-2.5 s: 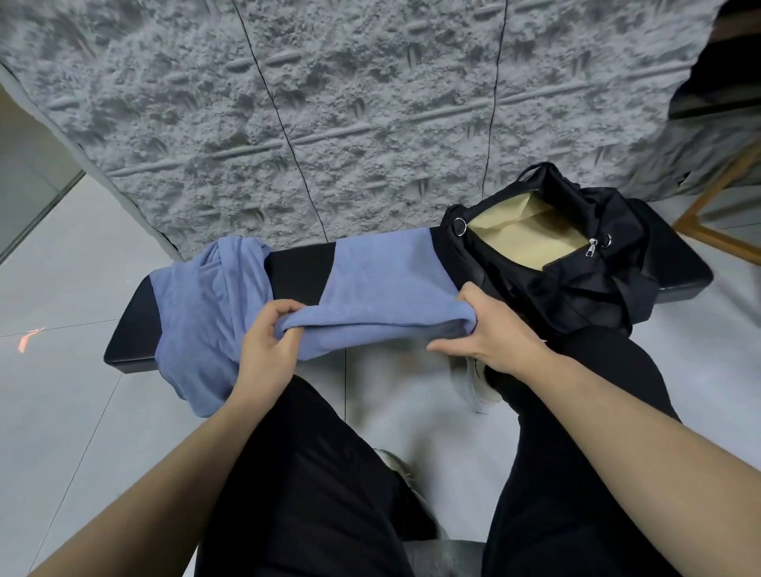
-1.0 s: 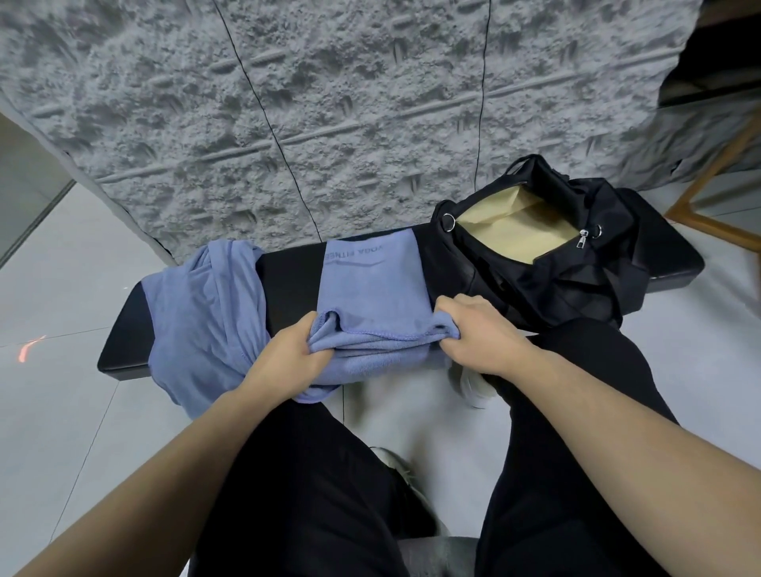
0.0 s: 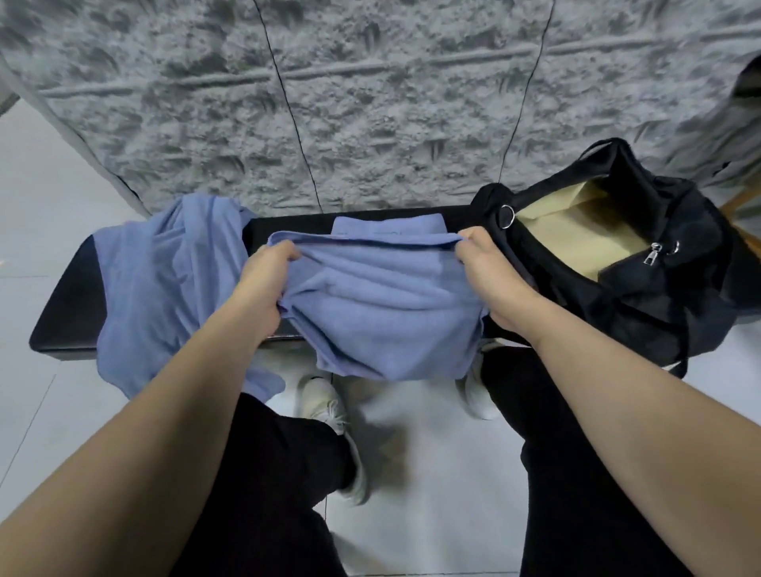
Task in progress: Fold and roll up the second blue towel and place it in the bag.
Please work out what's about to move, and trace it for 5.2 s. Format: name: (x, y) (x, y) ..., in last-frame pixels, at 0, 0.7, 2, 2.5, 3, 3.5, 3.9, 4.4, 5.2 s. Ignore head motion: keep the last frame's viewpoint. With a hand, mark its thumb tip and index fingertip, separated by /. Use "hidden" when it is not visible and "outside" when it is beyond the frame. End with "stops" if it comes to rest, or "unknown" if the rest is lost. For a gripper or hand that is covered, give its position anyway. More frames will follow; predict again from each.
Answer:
blue towel: (383, 297) (385, 282) (387, 286) (392, 284) (402, 293) (402, 290) (395, 281) (394, 281) (364, 283)
left hand: (304, 257)/(302, 260) (311, 206)/(309, 216) (340, 225)/(339, 227) (378, 223)/(361, 217) (406, 237)/(388, 199) (403, 234)/(396, 230) (398, 217)/(392, 212) (395, 216)/(392, 217) (285, 211)/(292, 226)
right hand: (458, 246)/(453, 249) (445, 192)/(448, 202) (403, 219)/(407, 214) (407, 212)/(402, 206) (391, 212)/(390, 234) (399, 221)/(392, 226) (399, 217)/(388, 227) (402, 212)/(393, 220) (442, 216)/(427, 205)

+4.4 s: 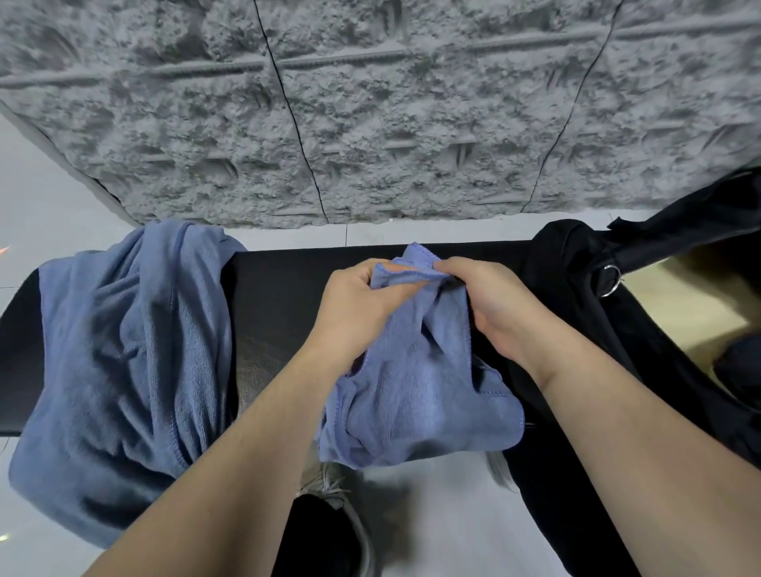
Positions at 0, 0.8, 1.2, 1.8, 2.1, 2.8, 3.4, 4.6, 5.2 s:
blue towel: (420, 366) (379, 384) (375, 418) (379, 458) (379, 449) (354, 209) (377, 362) (386, 385) (387, 366)
left hand: (424, 278)/(419, 276) (264, 286)/(275, 303) (179, 320)/(197, 323) (58, 326)/(67, 363) (78, 324)/(133, 336) outside (214, 394)/(224, 419) (302, 415)/(298, 427) (337, 280)/(337, 266)
right hand: (432, 265)/(419, 276) (496, 286)/(474, 272) (541, 301)/(519, 291) (634, 319)/(605, 317) (630, 307)/(623, 335) (671, 3)/(705, 8) (536, 356)/(529, 362) (470, 412)/(479, 424) (398, 329)/(364, 278)

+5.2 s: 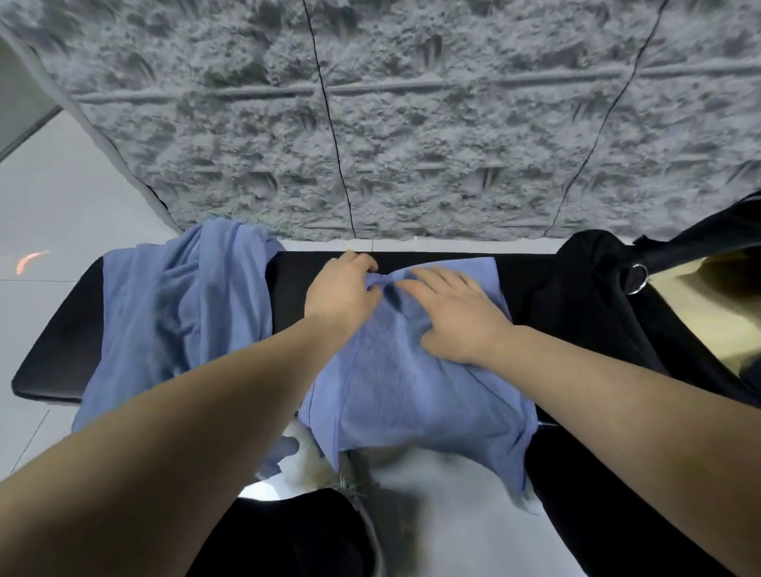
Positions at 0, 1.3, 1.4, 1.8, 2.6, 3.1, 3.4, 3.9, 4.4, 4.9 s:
blue towel: (416, 363) (415, 348) (416, 348) (416, 353) (414, 351) (415, 352) (420, 351) (418, 346) (421, 350) (418, 356)
left hand: (373, 280)/(373, 267) (324, 232)/(332, 217) (325, 232)/(332, 217) (329, 260)/(332, 237) (314, 254)/(320, 235) (304, 246)/(307, 234) (333, 251)/(327, 239) (345, 298)/(320, 295) (352, 364)/(321, 349) (316, 368)/(320, 370)
right hand: (429, 327)/(399, 278) (431, 247)/(433, 250) (434, 246)/(435, 246) (461, 250)/(459, 251) (454, 248)/(453, 248) (456, 251)/(454, 250) (465, 241)/(453, 239) (454, 295)/(441, 282) (500, 388)/(527, 381) (527, 441)/(543, 431)

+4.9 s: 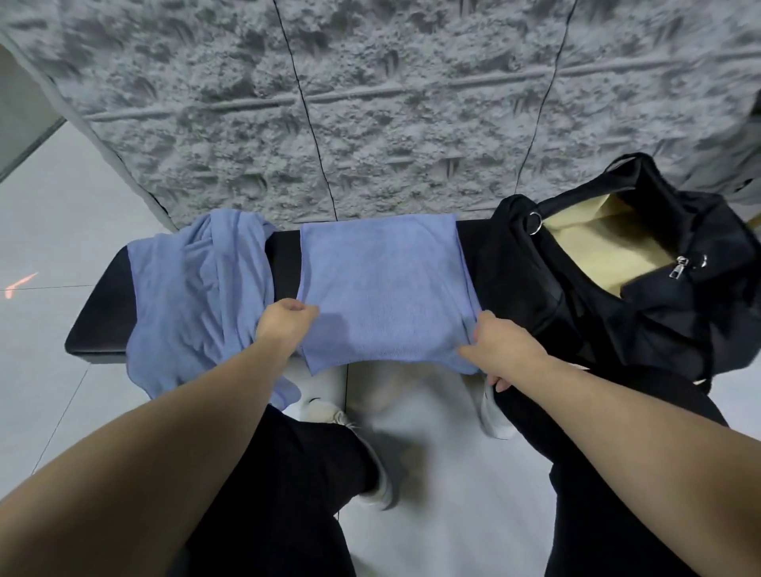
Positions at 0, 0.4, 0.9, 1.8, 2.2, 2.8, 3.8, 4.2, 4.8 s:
blue towel: (386, 293) (387, 295) (387, 302) (385, 308) (384, 302) (390, 295) (393, 293) (388, 288) (383, 269)
left hand: (310, 309)/(313, 312) (296, 323)/(296, 317) (305, 362)/(302, 359) (316, 357)/(315, 361) (293, 332)/(288, 311) (293, 329)/(298, 311) (299, 332)/(301, 320) (305, 319)/(313, 294) (304, 238)/(301, 239)
right hand: (469, 346)/(481, 339) (485, 361)/(482, 364) (496, 368)/(492, 371) (474, 353)/(474, 359) (480, 358)/(476, 340) (484, 327)/(476, 328) (524, 326)/(499, 309) (496, 280)/(487, 280) (458, 220)/(453, 223)

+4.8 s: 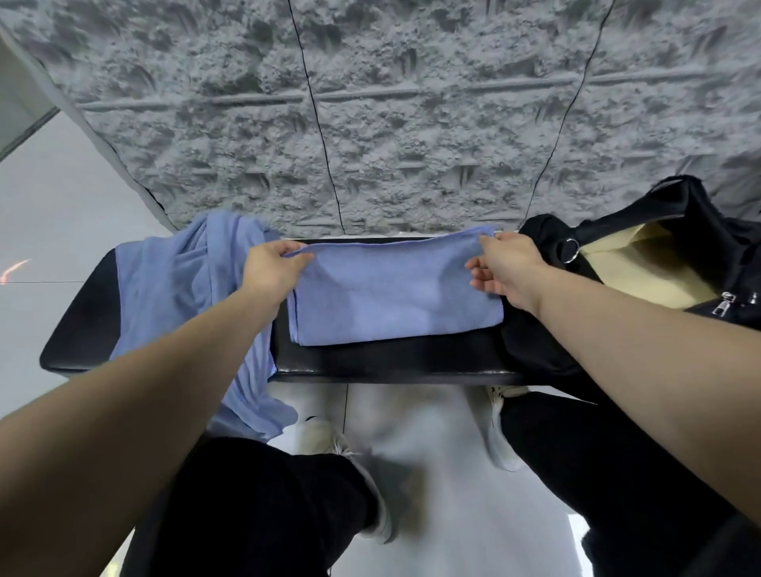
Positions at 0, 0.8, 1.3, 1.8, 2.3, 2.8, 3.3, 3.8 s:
left hand: (309, 253)/(306, 253) (366, 308)/(358, 289) (336, 295)/(344, 290) (348, 262)/(346, 250) (360, 255)/(351, 243) (361, 325)/(361, 307) (388, 367)/(399, 343) (401, 351)/(407, 336)
right hand: (482, 241)/(477, 244) (435, 253)/(423, 245) (435, 259)/(440, 237) (438, 295)/(454, 295) (425, 317)/(434, 313) (452, 336)/(455, 309) (435, 359)/(415, 348) (435, 342)/(430, 342)

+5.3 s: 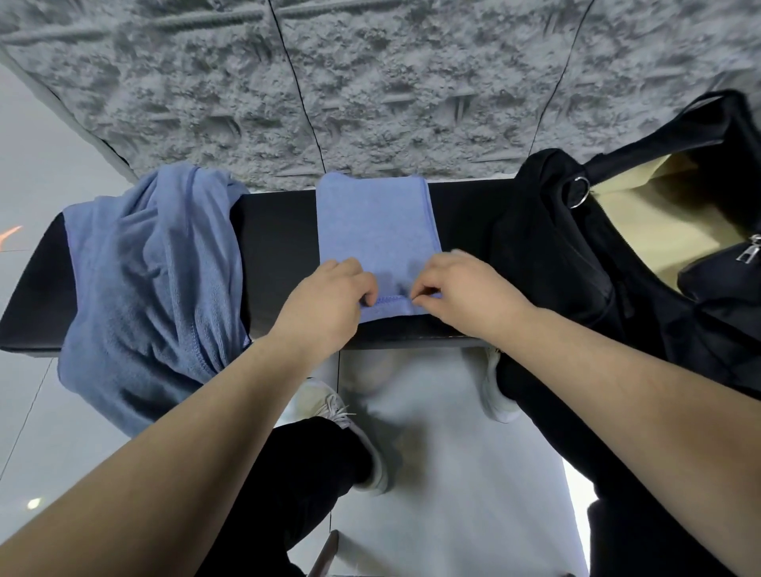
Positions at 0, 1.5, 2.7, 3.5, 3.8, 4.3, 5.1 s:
left hand: (343, 300)/(366, 302) (360, 313)/(363, 321) (351, 305)/(375, 304) (358, 318)/(379, 297) (363, 300)/(378, 293) (373, 296)/(377, 288) (361, 311)/(378, 300)
right hand: (418, 297)/(414, 300) (434, 308)/(417, 308) (437, 292)/(413, 295) (410, 287)/(410, 287) (418, 284)/(407, 276) (423, 297)/(401, 294) (424, 287)/(407, 292)

